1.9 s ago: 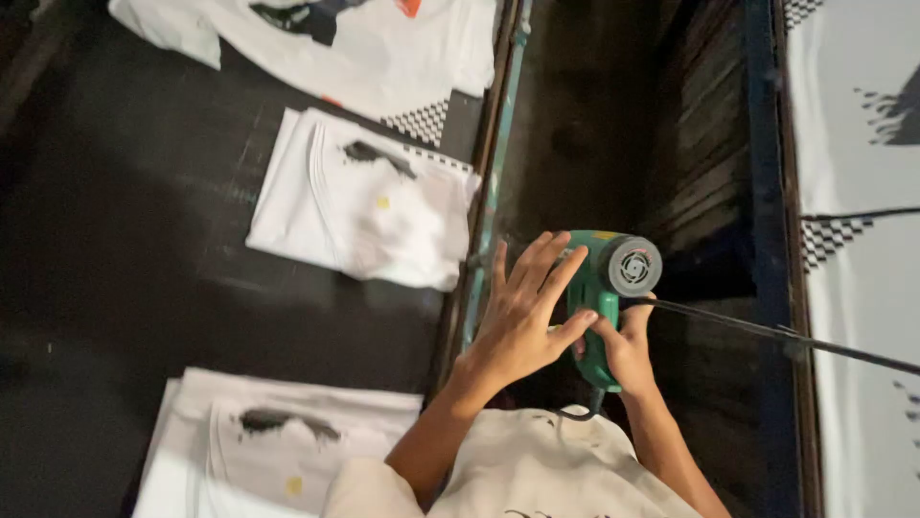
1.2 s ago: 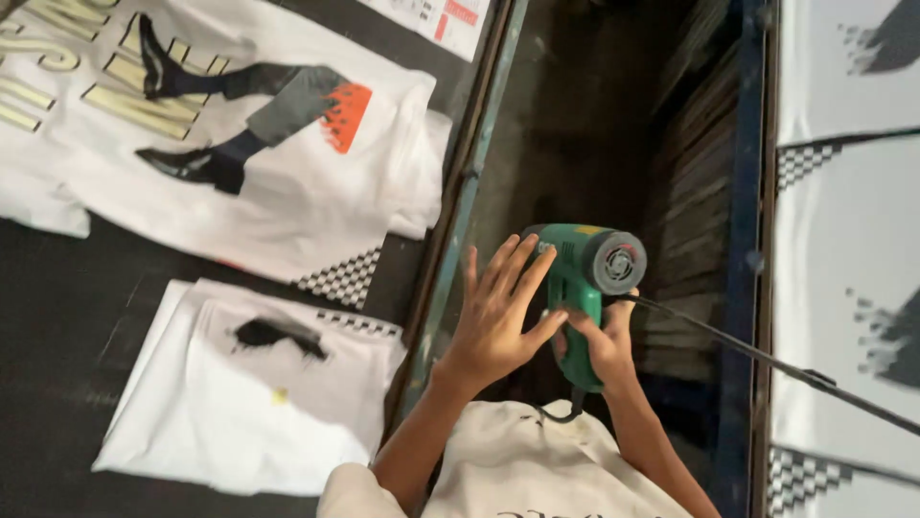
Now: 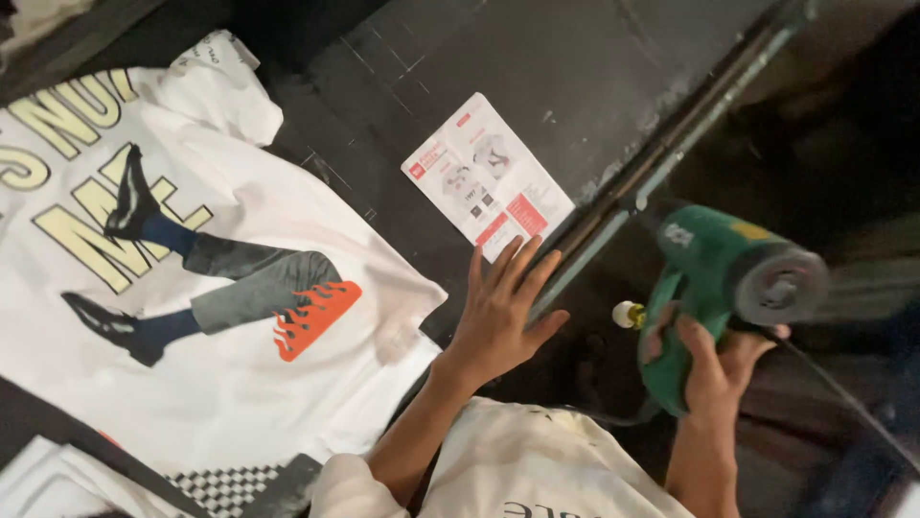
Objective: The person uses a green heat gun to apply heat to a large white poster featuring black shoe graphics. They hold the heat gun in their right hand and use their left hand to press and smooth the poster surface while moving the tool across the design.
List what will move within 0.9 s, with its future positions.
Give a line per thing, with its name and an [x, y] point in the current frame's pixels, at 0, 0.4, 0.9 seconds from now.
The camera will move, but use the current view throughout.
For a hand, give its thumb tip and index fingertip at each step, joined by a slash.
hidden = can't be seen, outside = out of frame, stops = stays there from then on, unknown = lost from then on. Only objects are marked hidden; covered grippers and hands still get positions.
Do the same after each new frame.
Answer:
green heat gun: [714, 288] [908, 75] outside
left hand: [567, 312]/[560, 255] [681, 202]/[659, 150] [771, 96]/[737, 35]
right hand: [685, 318]/[740, 285] [885, 126]/outside outside

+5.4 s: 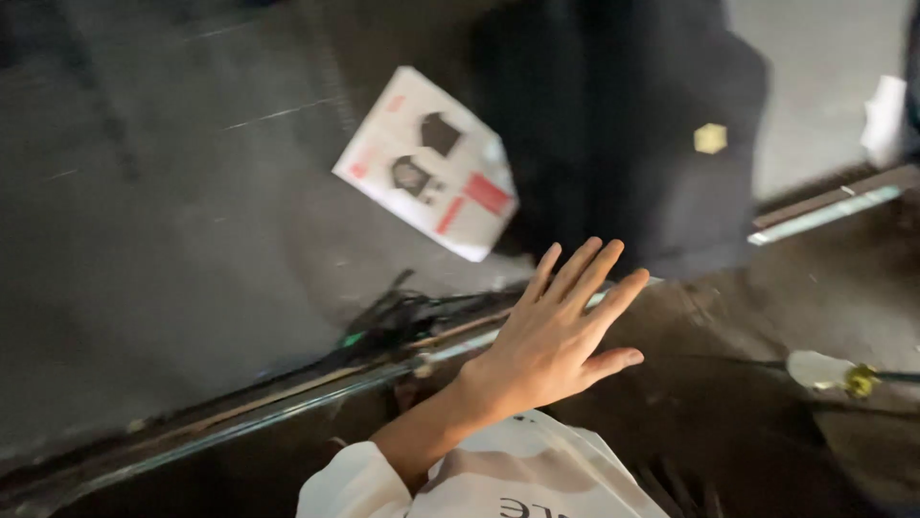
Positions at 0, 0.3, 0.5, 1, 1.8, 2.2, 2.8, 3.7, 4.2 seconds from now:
left hand: [640, 356]/[642, 275] [842, 392]/[871, 312] outside outside outside outside outside outside outside

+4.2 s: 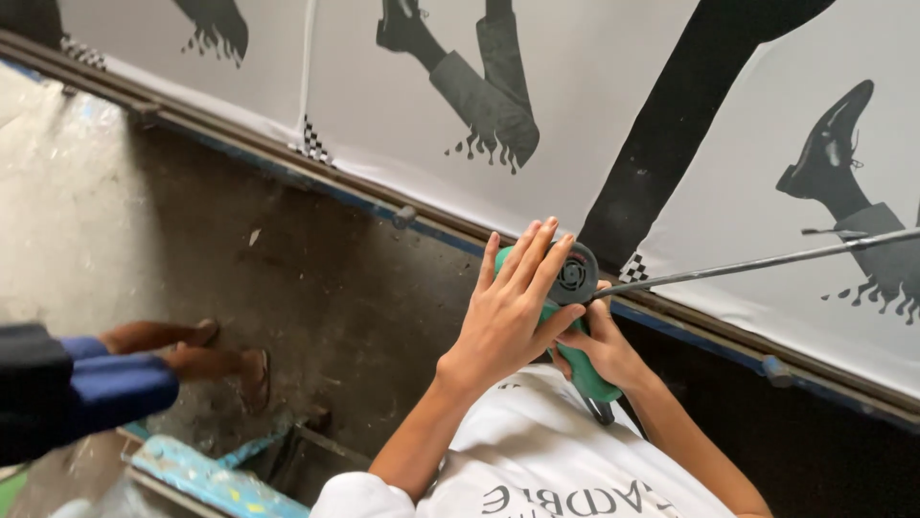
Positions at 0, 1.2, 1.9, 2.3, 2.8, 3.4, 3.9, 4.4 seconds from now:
green heat gun: [572, 305] [422, 237] [468, 306] [469, 320] [447, 312] [444, 320] [428, 302] [395, 248]
left hand: [586, 303]/[572, 236] [400, 234]/[414, 157] [448, 294]/[479, 233] [460, 311]/[497, 256] [442, 309]/[477, 255] [434, 310]/[466, 253] [424, 304]/[463, 244] [366, 228]/[389, 154]
right hand: [558, 334]/[557, 289] [415, 258]/[419, 250] [455, 321]/[493, 319] [456, 323]/[490, 310] [459, 324]/[441, 323] [460, 341]/[462, 333] [414, 338]/[424, 316] [363, 297]/[400, 261]

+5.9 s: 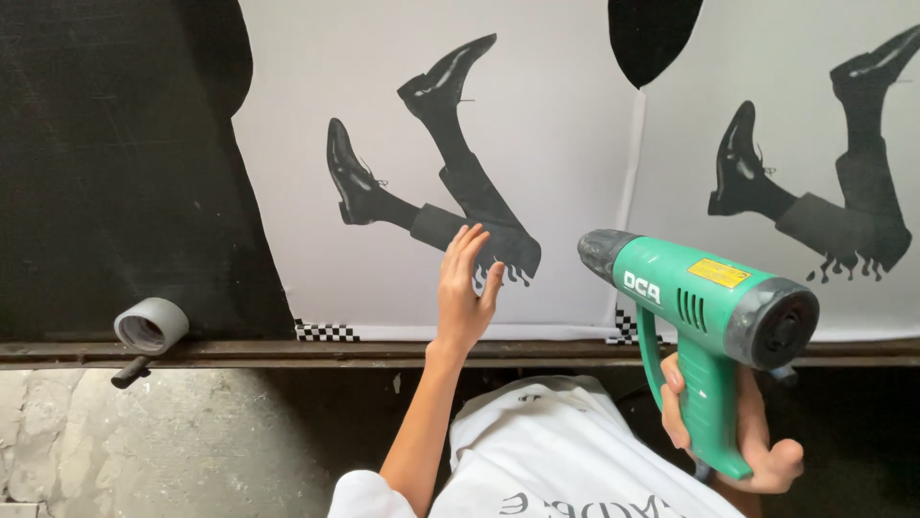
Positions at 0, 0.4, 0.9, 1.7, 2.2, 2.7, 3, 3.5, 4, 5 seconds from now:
green heat gun: [701, 324] [660, 247] [562, 228] [530, 104] [523, 71] [493, 88] [481, 105] [456, 117] [490, 83] [473, 101]
left hand: [499, 267]/[488, 238] [431, 209]/[414, 183] [329, 176]/[313, 148] [314, 123]/[300, 82] stops
right hand: [799, 453]/[709, 341] [754, 357]/[665, 281] [617, 358]/[575, 242] [562, 248]/[537, 142] [545, 194]/[531, 109] [526, 209]/[495, 132] [520, 220]/[482, 147] [496, 232]/[459, 153] [519, 204]/[499, 121] [509, 221]/[476, 141]

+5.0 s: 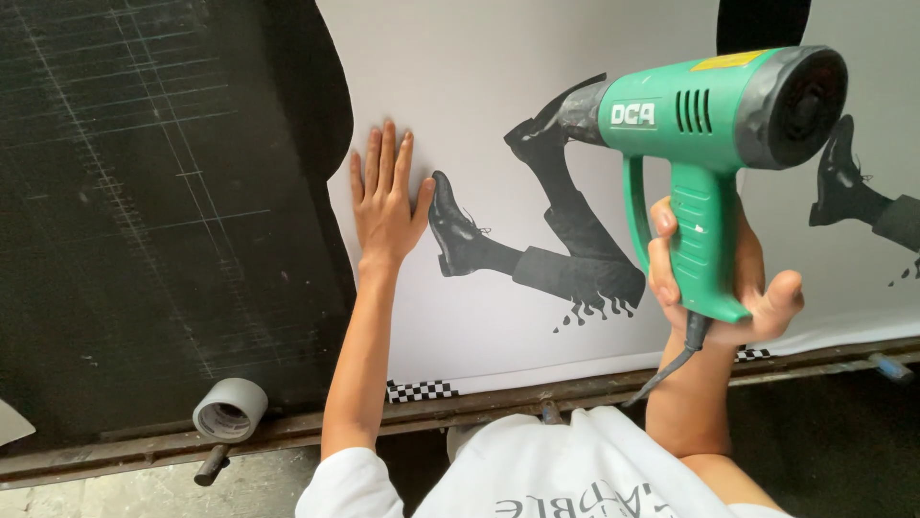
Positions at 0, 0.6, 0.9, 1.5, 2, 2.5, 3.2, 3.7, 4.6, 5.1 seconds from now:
green heat gun: [704, 148] [709, 160] [689, 179] [694, 194] [724, 163] [763, 119] [717, 145] [706, 164] [752, 146] [741, 159]
right hand: [792, 275]/[689, 187] [783, 293]/[689, 204] [788, 303]/[678, 220] [798, 308]/[683, 244] [815, 293]/[711, 200] [848, 251]/[753, 142] [822, 272]/[701, 190] [794, 302]/[693, 204] [838, 282]/[745, 170] [837, 292]/[727, 196]

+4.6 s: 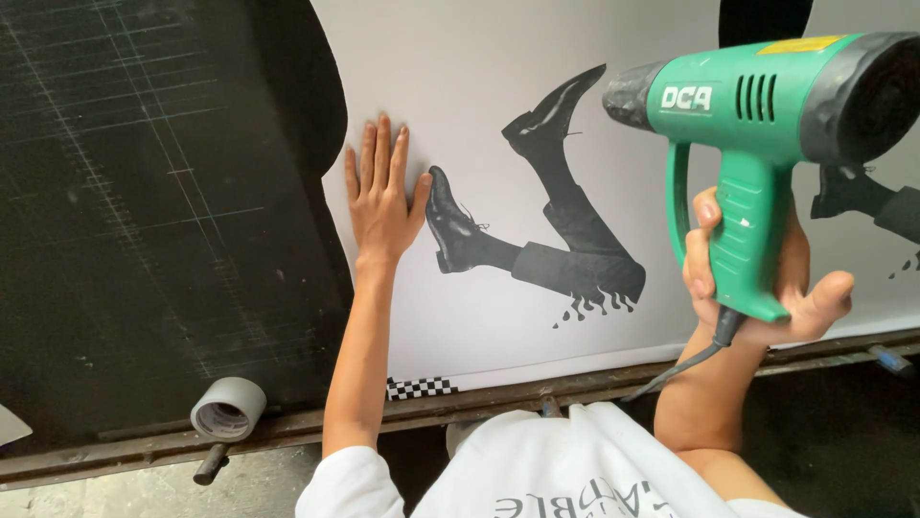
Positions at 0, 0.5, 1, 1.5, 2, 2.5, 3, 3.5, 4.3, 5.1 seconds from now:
green heat gun: [756, 141] [745, 154] [704, 204] [712, 223] [715, 245] [743, 177] [763, 105] [697, 150] [760, 113] [688, 166]
right hand: [844, 281]/[748, 166] [843, 291]/[730, 193] [813, 331]/[694, 241] [818, 349]/[697, 262] [824, 369]/[705, 282] [833, 303]/[729, 204] [842, 234]/[746, 134] [824, 265]/[692, 193] [841, 243]/[744, 139] [796, 287]/[678, 201]

